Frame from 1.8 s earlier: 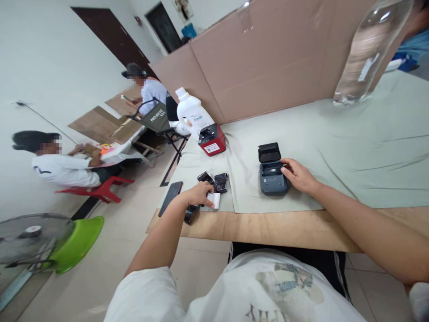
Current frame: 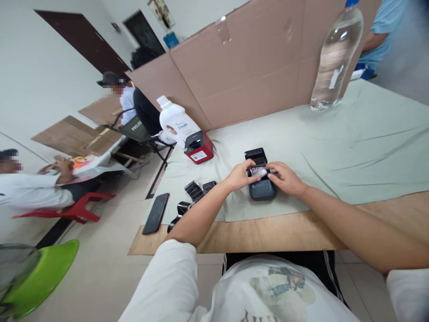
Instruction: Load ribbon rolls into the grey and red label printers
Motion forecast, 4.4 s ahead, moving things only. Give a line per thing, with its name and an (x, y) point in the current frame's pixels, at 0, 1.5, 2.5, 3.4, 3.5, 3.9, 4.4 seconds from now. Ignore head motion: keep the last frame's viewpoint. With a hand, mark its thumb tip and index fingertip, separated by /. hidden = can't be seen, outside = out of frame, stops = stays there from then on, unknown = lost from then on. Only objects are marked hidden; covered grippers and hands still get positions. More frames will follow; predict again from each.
grey label printer: (261, 183) (261, 183) (261, 183) (261, 186) (260, 182) (268, 167) (332, 117)
left hand: (260, 178)/(256, 169) (264, 178)/(263, 178) (255, 173)/(249, 163) (256, 179)/(254, 168) (254, 176)/(251, 167) (252, 169)/(250, 167) (260, 174)/(257, 176)
right hand: (269, 175)/(263, 170) (267, 178)/(262, 172) (268, 171)/(268, 166) (264, 177)/(263, 165) (263, 176)/(265, 162) (270, 164)/(275, 153) (337, 116)/(348, 114)

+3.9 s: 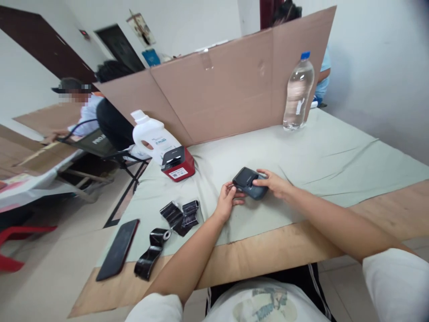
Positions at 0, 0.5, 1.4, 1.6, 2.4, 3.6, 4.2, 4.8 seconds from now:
grey label printer: (251, 183) (300, 137) stops
red and black label printer: (178, 164) (178, 164) (179, 164) (187, 165) (238, 183) (239, 185) (238, 189) (239, 189)
left hand: (236, 186)/(234, 184) (244, 191)/(241, 193) (189, 157)/(175, 156) (199, 155)/(189, 154) (243, 179)/(230, 169) (222, 194)/(220, 172) (224, 193)/(222, 174) (240, 181)/(244, 175)
right hand: (253, 180)/(256, 169) (304, 137)/(311, 135) (301, 148)/(315, 142) (301, 148)/(315, 141) (299, 148)/(310, 144) (242, 208)/(241, 193) stops

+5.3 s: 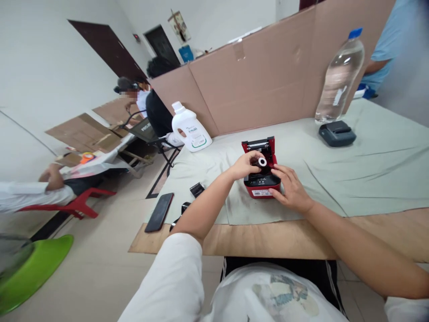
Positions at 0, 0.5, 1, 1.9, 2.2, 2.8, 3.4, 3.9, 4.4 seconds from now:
black ribbon roll with wide tail: (197, 190) (197, 190) (197, 190) (258, 181) (263, 175) stops
glossy black ribbon roll with white core: (260, 164) (189, 179) (184, 187) stops
left hand: (259, 170)/(263, 160) (190, 175)/(194, 171) (193, 186)/(196, 179) (252, 179)/(260, 169) (262, 171)/(267, 163) (264, 174)/(268, 169) (252, 172)/(263, 170) (250, 164)/(261, 164) (253, 159)/(256, 154)
right hand: (270, 189)/(271, 170) (268, 191)/(267, 172) (268, 190)/(267, 172) (268, 192)/(266, 174) (269, 192)/(262, 185) (269, 192)/(260, 188) (269, 191)/(262, 186) stops

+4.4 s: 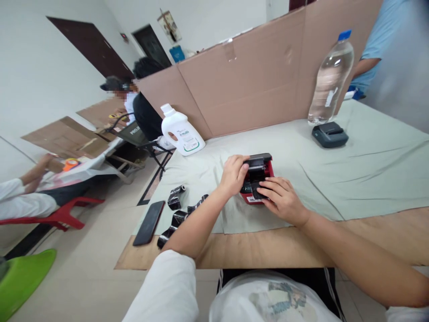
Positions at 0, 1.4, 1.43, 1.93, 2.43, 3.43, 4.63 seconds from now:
grey label printer: (330, 135) (330, 135) (330, 135) (330, 135) (330, 135) (319, 136) (252, 194)
red and black label printer: (257, 181) (258, 179) (258, 179) (218, 157) (202, 154) stops
left hand: (247, 165)/(251, 159) (243, 176)/(249, 169) (245, 177)/(249, 169) (207, 152)/(211, 152) (188, 151)/(187, 149) (257, 195)/(255, 182) (250, 191)/(244, 171)
right hand: (264, 198)/(257, 191) (277, 180)/(271, 169) (278, 181)/(271, 168) (267, 191)/(261, 179) (262, 194)/(259, 184) (312, 142)/(327, 131) (255, 191)/(262, 170)

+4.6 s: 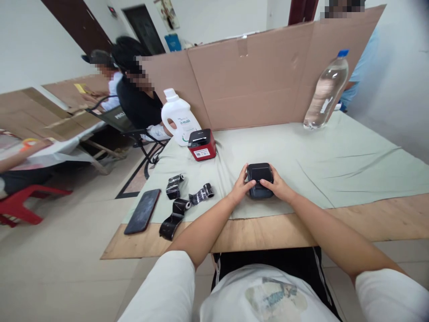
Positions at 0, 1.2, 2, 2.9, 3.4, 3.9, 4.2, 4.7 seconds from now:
grey label printer: (259, 181) (264, 188) (262, 188) (263, 188) (262, 190) (262, 190) (261, 191) (265, 192)
small white roll: hidden (261, 180) (261, 180) (260, 177) (258, 175) (199, 166) (191, 187) hidden
left hand: (255, 180)/(247, 163) (250, 186)/(251, 168) (245, 181)/(250, 174) (258, 174)/(258, 172) (256, 170)/(257, 169) (202, 168)/(202, 168) (194, 187)/(194, 183) (210, 198)/(216, 187)
right hand: (260, 180)/(264, 162) (273, 168)/(272, 171) (268, 173)/(262, 172) (269, 171)/(265, 173) (261, 198)/(257, 171) (261, 204)/(261, 185) stops

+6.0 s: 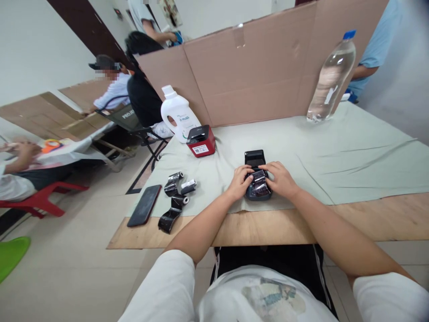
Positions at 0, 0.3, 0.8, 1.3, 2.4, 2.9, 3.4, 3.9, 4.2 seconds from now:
grey label printer: (258, 185) (258, 185) (258, 185) (257, 185) (258, 185) (260, 185) (253, 176) (295, 139) (322, 130)
black ribbon roll with purplish printed tail: (259, 182) (257, 180) (256, 173) (257, 181) (260, 193) (261, 192) (256, 181) hidden hidden
left hand: (252, 175)/(255, 173) (252, 173)/(253, 172) (247, 171)/(251, 167) (245, 169)/(245, 163) (254, 178)/(254, 165) (257, 178)/(254, 170) (251, 169)/(244, 168) (258, 176)/(254, 177) (258, 178)/(255, 179)
right hand: (265, 177)/(257, 168) (264, 177)/(257, 166) (263, 174)/(261, 174) (262, 180)/(258, 181) (260, 178)/(261, 166) (260, 176)/(260, 168) (248, 190)/(259, 164) (288, 147)/(305, 131) (313, 136)/(336, 123)

